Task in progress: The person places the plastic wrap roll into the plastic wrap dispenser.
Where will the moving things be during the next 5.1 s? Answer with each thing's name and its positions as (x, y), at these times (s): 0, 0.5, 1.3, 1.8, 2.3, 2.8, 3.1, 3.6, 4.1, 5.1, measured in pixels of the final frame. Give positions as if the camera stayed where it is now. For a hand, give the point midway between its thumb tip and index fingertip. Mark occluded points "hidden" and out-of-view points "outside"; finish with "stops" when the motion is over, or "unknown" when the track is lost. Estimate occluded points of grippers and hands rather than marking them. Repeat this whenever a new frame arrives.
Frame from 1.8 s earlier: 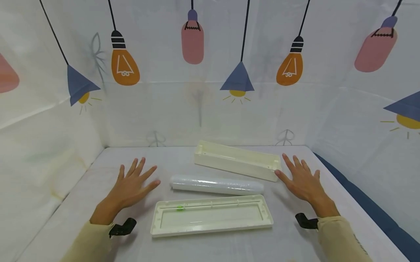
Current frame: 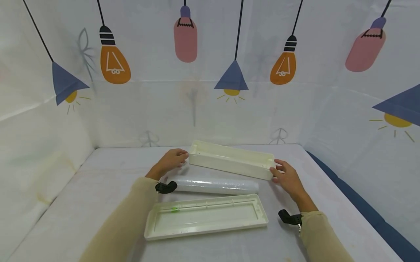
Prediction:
cream plastic wrap dispenser box: (231, 161) (231, 161) (226, 159) (223, 158) (219, 159) (215, 160) (213, 163) stops
left hand: (187, 155) (188, 154) (184, 153) (180, 153) (175, 155) (171, 158) (168, 161) (166, 164) (164, 167) (162, 184)
right hand: (275, 164) (275, 165) (270, 165) (268, 163) (264, 161) (260, 162) (259, 163) (257, 164) (261, 168) (257, 185)

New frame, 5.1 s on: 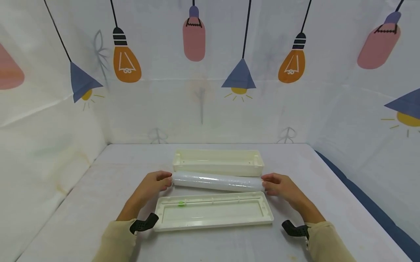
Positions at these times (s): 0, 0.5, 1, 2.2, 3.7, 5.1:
plastic wrap roll: (218, 182) (218, 182) (218, 182) (218, 176) (219, 168) (218, 158)
left hand: (170, 180) (171, 181) (172, 181) (173, 178) (173, 166) (174, 155)
right hand: (263, 183) (263, 186) (263, 186) (265, 178) (267, 169) (263, 159)

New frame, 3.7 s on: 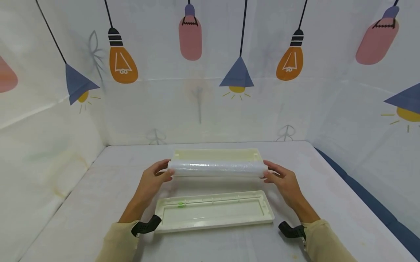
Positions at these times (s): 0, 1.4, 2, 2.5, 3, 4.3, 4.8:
plastic wrap roll: (218, 168) (217, 158) (217, 154) stops
left hand: (171, 167) (173, 156) stops
right hand: (266, 168) (262, 158) (261, 155) (261, 153) stops

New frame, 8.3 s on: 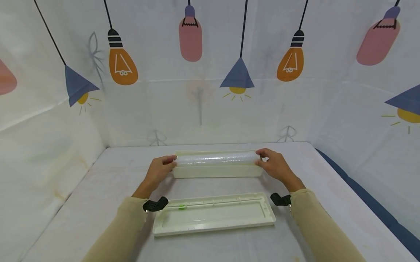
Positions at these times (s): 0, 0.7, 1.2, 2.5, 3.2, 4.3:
cream dispenser lid with green label: (215, 214) (215, 214) (215, 214) (215, 214) (215, 213) (218, 193)
left hand: (175, 161) (175, 161) (171, 163) (163, 192) (168, 204) (168, 181)
right hand: (258, 158) (259, 159) (263, 159) (259, 188) (260, 195) (268, 173)

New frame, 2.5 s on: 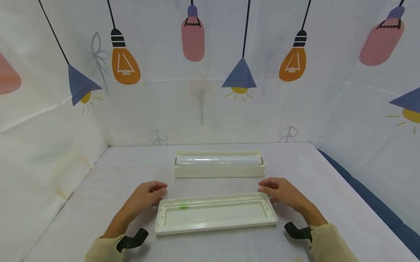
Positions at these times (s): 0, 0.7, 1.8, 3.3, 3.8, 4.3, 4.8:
cream dispenser lid with green label: (216, 213) (216, 213) (220, 193) (222, 178) (223, 171) (223, 165) (222, 159)
left hand: (165, 192) (169, 204) (170, 180) (171, 175) (173, 168) (172, 164) (171, 162)
right hand: (261, 188) (262, 196) (270, 173) (276, 165) (278, 162) (279, 158) (278, 154)

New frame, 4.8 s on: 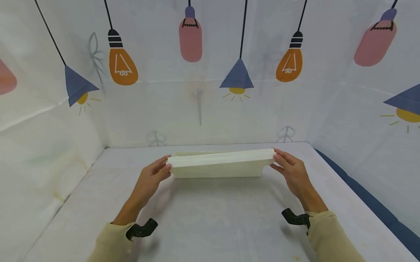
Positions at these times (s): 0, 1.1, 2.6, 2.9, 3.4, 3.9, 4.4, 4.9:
right hand: (275, 153) (270, 153) (263, 160) stops

